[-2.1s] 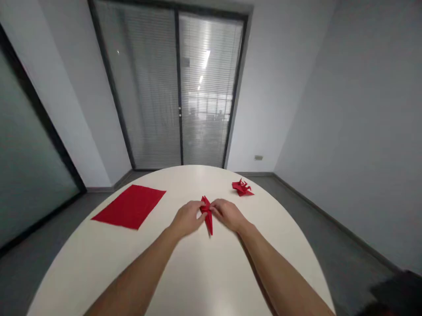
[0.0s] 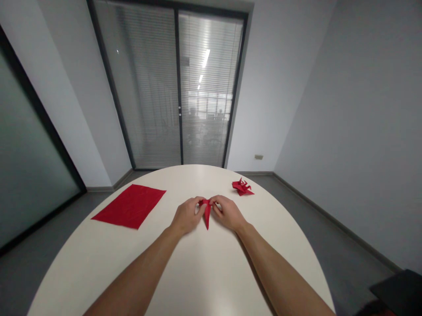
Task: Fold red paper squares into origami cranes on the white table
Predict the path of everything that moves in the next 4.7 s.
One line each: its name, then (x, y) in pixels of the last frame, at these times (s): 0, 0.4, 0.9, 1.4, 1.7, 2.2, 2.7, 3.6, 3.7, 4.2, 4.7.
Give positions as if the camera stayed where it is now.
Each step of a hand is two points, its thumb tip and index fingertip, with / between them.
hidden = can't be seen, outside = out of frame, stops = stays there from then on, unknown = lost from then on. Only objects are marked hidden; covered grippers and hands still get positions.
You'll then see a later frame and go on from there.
left hand: (204, 205)/(206, 202) (203, 204)/(206, 202) (203, 206)/(210, 203) (199, 212)/(207, 214) (200, 211)/(206, 213) (204, 211)/(205, 209) (202, 209)/(205, 207) (202, 209)/(206, 206) (202, 210)/(207, 206) (205, 210)/(208, 204) (207, 214)/(210, 205)

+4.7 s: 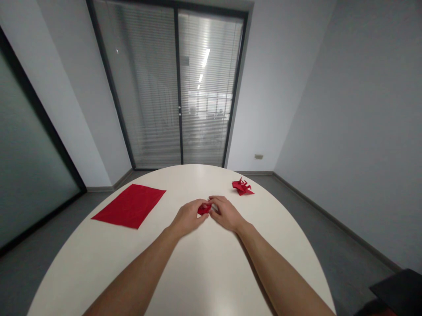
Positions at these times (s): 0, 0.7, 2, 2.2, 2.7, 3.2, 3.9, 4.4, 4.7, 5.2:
left hand: (207, 214)/(210, 205) (203, 210)/(204, 204) (200, 210)/(207, 198) (202, 205)/(203, 193) (200, 206)/(202, 200) (199, 208)/(205, 207) (202, 207)/(203, 200) (202, 207)/(202, 197) (202, 207)/(203, 196) (201, 205)/(205, 199)

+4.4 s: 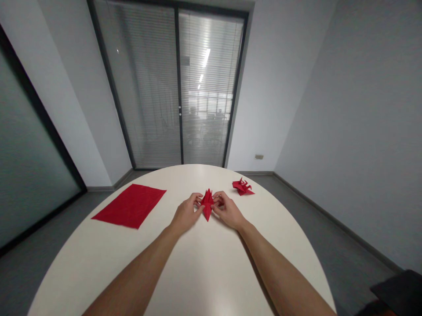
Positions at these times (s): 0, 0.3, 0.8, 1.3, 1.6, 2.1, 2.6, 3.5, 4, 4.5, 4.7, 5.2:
left hand: (202, 207)/(202, 197) (202, 206)/(203, 196) (201, 205)/(206, 199) (202, 204)/(205, 204) (202, 204)/(204, 204) (203, 205)/(205, 205) (204, 206)/(206, 208) (201, 205)/(204, 205) stops
right hand: (212, 206)/(212, 199) (212, 206)/(212, 200) (211, 206)/(207, 202) (212, 205)/(208, 203) (212, 205)/(209, 204) (211, 205)/(211, 206) (210, 206)/(210, 209) (211, 205)/(210, 206) (212, 205)/(210, 205) (213, 204)/(208, 193) (213, 203)/(210, 194) (214, 200)/(212, 200)

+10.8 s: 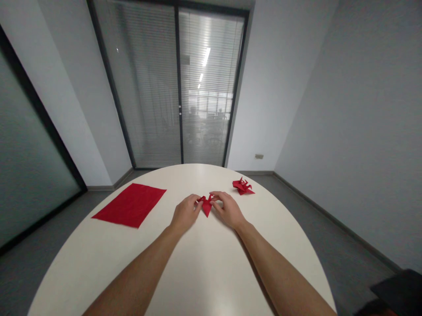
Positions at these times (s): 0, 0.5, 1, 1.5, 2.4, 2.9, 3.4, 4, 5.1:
red origami crane: (206, 206) (206, 208) (227, 193) (248, 191) (239, 195) (239, 195) (245, 195) stops
flat red paper square: (131, 205) (131, 205) (131, 205) (131, 205) (131, 205) (131, 205) (129, 205) (188, 200) (206, 214)
left hand: (201, 202)/(203, 202) (201, 202)/(204, 201) (200, 203)/(202, 200) (197, 204)/(199, 202) (197, 205)/(200, 203) (197, 205)/(200, 205) (179, 202)/(171, 193) (208, 213)/(212, 213) (203, 210)/(201, 199)
right hand: (212, 202)/(209, 195) (210, 206)/(210, 207) (228, 193)/(230, 196) (253, 190)/(255, 192) (244, 194)/(246, 199) (242, 193)/(246, 197) (242, 188)/(248, 182) (222, 197)/(217, 194) (207, 208)/(209, 198)

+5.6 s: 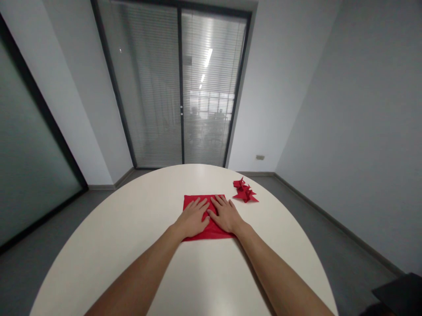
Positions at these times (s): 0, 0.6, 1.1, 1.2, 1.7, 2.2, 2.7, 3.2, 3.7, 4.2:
flat red paper square: (206, 216) (201, 213) (204, 212) (204, 212) (203, 213) (202, 212) (199, 208) (205, 203) stops
left hand: (208, 217)/(211, 205) (198, 208)/(199, 199) (202, 211)/(200, 200) (202, 210)/(199, 199) (195, 206)/(190, 196) (200, 209)/(200, 200) (194, 205)/(193, 197) (205, 210)/(205, 203) (199, 218)/(205, 207) (198, 206)/(198, 208)
right hand: (209, 211)/(212, 198) (201, 219)/(205, 202) (206, 212)/(211, 200) (205, 212)/(212, 199) (205, 213)/(212, 199) (205, 214)/(210, 200) (201, 233)/(198, 208) (202, 221)/(202, 204) (206, 212)/(205, 204) (210, 213)/(209, 204)

